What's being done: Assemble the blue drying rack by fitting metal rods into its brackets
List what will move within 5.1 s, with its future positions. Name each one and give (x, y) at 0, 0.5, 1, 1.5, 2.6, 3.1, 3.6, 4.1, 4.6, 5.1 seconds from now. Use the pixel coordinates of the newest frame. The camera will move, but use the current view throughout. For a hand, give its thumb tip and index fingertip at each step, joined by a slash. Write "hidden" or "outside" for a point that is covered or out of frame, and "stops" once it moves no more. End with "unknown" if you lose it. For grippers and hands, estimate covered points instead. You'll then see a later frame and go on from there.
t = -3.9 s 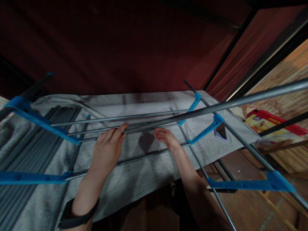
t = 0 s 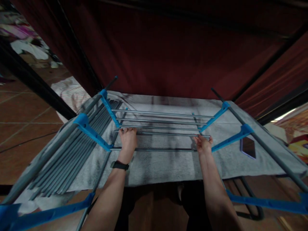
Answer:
left hand: (132, 134)/(136, 134) (124, 132)/(122, 127) (122, 129)/(117, 126) (120, 129)/(119, 125) (116, 129)/(116, 126) (117, 127)/(118, 125) (117, 126)/(117, 126) (117, 129)/(119, 126) (119, 131)/(119, 126) (119, 128)/(119, 126)

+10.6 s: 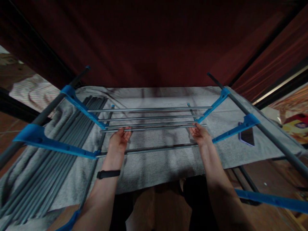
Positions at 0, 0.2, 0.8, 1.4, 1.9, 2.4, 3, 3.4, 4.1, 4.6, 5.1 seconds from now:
grey metal rod: (155, 129) (156, 129) (159, 127) (160, 125) (161, 122) (161, 119) (160, 118) (159, 117) (156, 116) (157, 116) (153, 114)
left hand: (123, 131)/(123, 129) (130, 131)/(128, 130) (137, 132)/(138, 131) (137, 131)/(137, 130) (136, 131)/(136, 128) (137, 131)/(137, 129) (138, 129)/(137, 126) (137, 126)/(136, 125) (131, 124)/(131, 122) (133, 124)/(133, 121) (131, 118)/(130, 117)
right hand: (196, 125)/(197, 124) (191, 125)/(193, 123) (185, 123)/(189, 125) (186, 120)/(190, 122) (187, 114)/(190, 114) (189, 106)/(188, 107) (191, 104)/(190, 105) (192, 104)/(191, 105) (189, 108)/(192, 109) (191, 105)/(193, 107) (204, 106)/(205, 107)

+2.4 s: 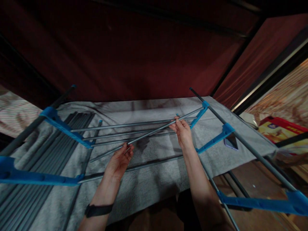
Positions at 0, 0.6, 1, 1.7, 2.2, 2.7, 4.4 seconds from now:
grey metal rod: (151, 133) (150, 132) (149, 132) (145, 131) (146, 131) (142, 129) (137, 115)
left hand: (127, 147)/(126, 145) (128, 145)/(127, 143) (126, 143)/(125, 141) (120, 141)/(120, 139) (122, 141)/(122, 138) (119, 136)/(119, 135) (108, 115)/(115, 118)
right hand: (176, 119)/(176, 119) (178, 117)/(177, 118) (178, 118)/(178, 118) (176, 121)/(179, 121) (178, 119)/(180, 119) (189, 118)/(191, 119) (187, 120)/(191, 118)

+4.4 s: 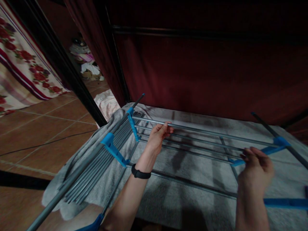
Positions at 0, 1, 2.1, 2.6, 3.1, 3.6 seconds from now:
left hand: (169, 123)/(170, 126) (166, 126)/(166, 132) (134, 119)/(131, 116) stops
right hand: (247, 151)/(253, 151) (206, 134)/(208, 134) (203, 132)/(205, 134) (203, 133)/(206, 134) (203, 133)/(205, 132) (205, 132)/(207, 132)

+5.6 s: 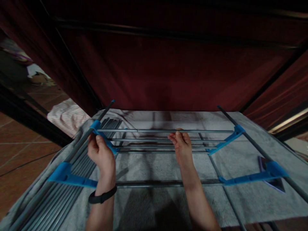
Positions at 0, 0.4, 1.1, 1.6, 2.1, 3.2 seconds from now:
left hand: (100, 138)/(101, 133) (162, 141)/(166, 135) (185, 131)/(184, 132) (184, 131)/(185, 131) (183, 131)/(182, 131) (182, 132)/(182, 133)
right hand: (178, 132)/(177, 132) (178, 133)/(178, 133) (203, 138)/(199, 138) (230, 135)/(241, 129) (226, 133)/(233, 127) (225, 135)/(234, 129)

